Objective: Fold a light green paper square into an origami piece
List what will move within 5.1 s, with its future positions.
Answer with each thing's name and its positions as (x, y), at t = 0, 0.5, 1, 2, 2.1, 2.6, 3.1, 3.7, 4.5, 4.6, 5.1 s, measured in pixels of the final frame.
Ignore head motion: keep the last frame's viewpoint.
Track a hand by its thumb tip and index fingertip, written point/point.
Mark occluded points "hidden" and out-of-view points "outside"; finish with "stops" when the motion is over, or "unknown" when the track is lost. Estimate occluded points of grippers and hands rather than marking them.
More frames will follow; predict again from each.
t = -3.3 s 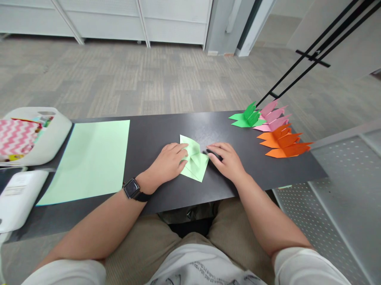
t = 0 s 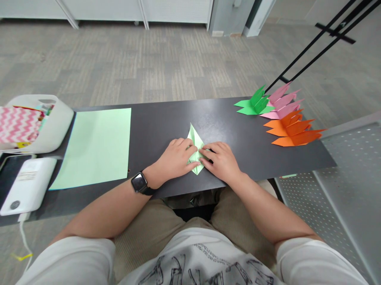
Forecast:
light green folded origami paper: (195, 150) (195, 149) (200, 157) stops
left hand: (198, 163)/(195, 154) (199, 171)/(198, 154) (196, 165)/(199, 161) (196, 166)/(202, 156) (196, 166)/(202, 156) (196, 165)/(202, 156) (196, 165)/(202, 156) (196, 166)/(202, 156) (196, 166)/(203, 157) (196, 166)/(203, 157) (196, 166)/(207, 155)
right hand: (201, 158)/(197, 154) (200, 168)/(199, 156) (206, 155)/(201, 151) (210, 148)/(203, 139) (210, 146)/(203, 138) (209, 144)/(205, 135) (211, 139)/(208, 129) (210, 140)/(207, 132) (208, 154)/(203, 141) (209, 154)/(204, 147) (212, 157)/(206, 156)

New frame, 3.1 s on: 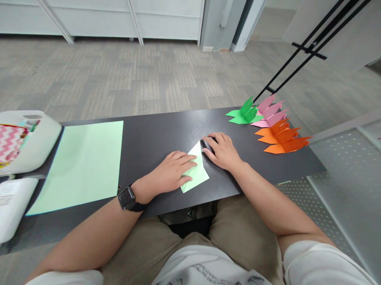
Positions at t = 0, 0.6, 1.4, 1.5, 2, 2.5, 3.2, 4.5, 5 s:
left hand: (191, 178)/(197, 167) (191, 178)/(197, 167) (191, 178)/(197, 168) (191, 178)/(197, 169) (190, 178)/(201, 167) (190, 178)/(199, 168) (191, 178)/(199, 168) (192, 190)/(199, 163) (194, 191)/(199, 163)
right hand: (205, 150)/(202, 140) (204, 151)/(201, 143) (203, 164)/(197, 152) (204, 165)/(198, 158) (207, 168)/(201, 167) (206, 157)/(199, 152) (204, 146)/(201, 140) (204, 167)/(200, 147) (203, 158)/(198, 148)

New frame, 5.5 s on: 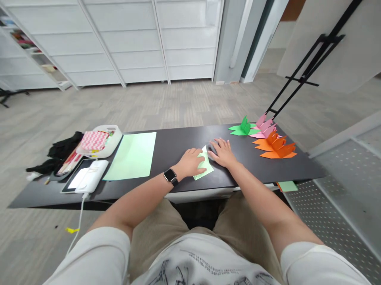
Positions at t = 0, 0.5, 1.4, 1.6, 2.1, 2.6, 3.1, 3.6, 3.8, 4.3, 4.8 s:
light green folded origami paper: (203, 164) (196, 152) (194, 137) (193, 144) (192, 150) stops
left hand: (205, 170)/(203, 162) (194, 158)/(196, 158) (184, 134)/(185, 135) (188, 140)/(186, 136) (187, 148)/(189, 145) (185, 152)/(187, 148) (183, 151)/(190, 152) (192, 157)/(193, 156) (193, 160)/(193, 155) (193, 164)/(194, 155) (193, 159)/(194, 154)
right hand: (209, 152)/(210, 143) (216, 148)/(214, 143) (196, 136)/(196, 129) (195, 143)/(195, 134) (194, 151)/(190, 150) (194, 151)/(190, 149) (196, 152)/(191, 149) (209, 153)/(198, 149) (207, 153)/(198, 150) (205, 148)/(202, 143) (199, 150)/(197, 148)

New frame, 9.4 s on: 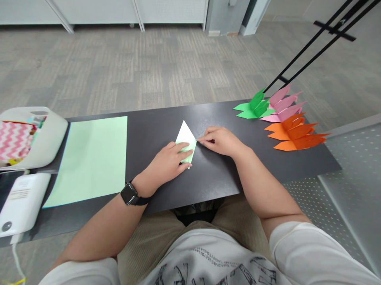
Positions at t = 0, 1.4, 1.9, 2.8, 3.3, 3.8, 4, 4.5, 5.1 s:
left hand: (190, 164)/(193, 153) (189, 164)/(193, 152) (190, 164)/(192, 153) (189, 164)/(195, 154) (185, 157)/(192, 156) (185, 155)/(189, 157) (185, 155)/(190, 156) (185, 155)/(190, 156) (188, 160)/(188, 157)
right hand: (202, 142)/(195, 143) (199, 152)/(195, 154) (197, 159)/(194, 163) (202, 148)/(195, 150) (196, 149)/(196, 150) (194, 154)/(195, 150) (191, 160)/(194, 150) stops

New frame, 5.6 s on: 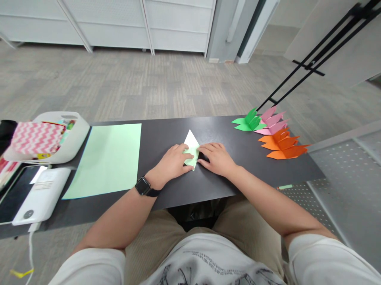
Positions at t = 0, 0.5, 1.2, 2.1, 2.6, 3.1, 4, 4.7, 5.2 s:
left hand: (192, 167)/(193, 159) (186, 163)/(190, 156) (193, 163)/(193, 155) (195, 165)/(193, 154) (181, 151)/(182, 150) (182, 152)/(186, 146) (185, 155)/(187, 154) (186, 154)/(186, 155) (186, 154)/(188, 147)
right hand: (198, 161)/(196, 151) (197, 158)/(192, 152) (197, 158)/(192, 152) (198, 155)/(194, 153) (198, 155)/(196, 152) (199, 155)/(196, 152) (197, 162)/(192, 157) (199, 169)/(192, 157) (199, 166)/(192, 158)

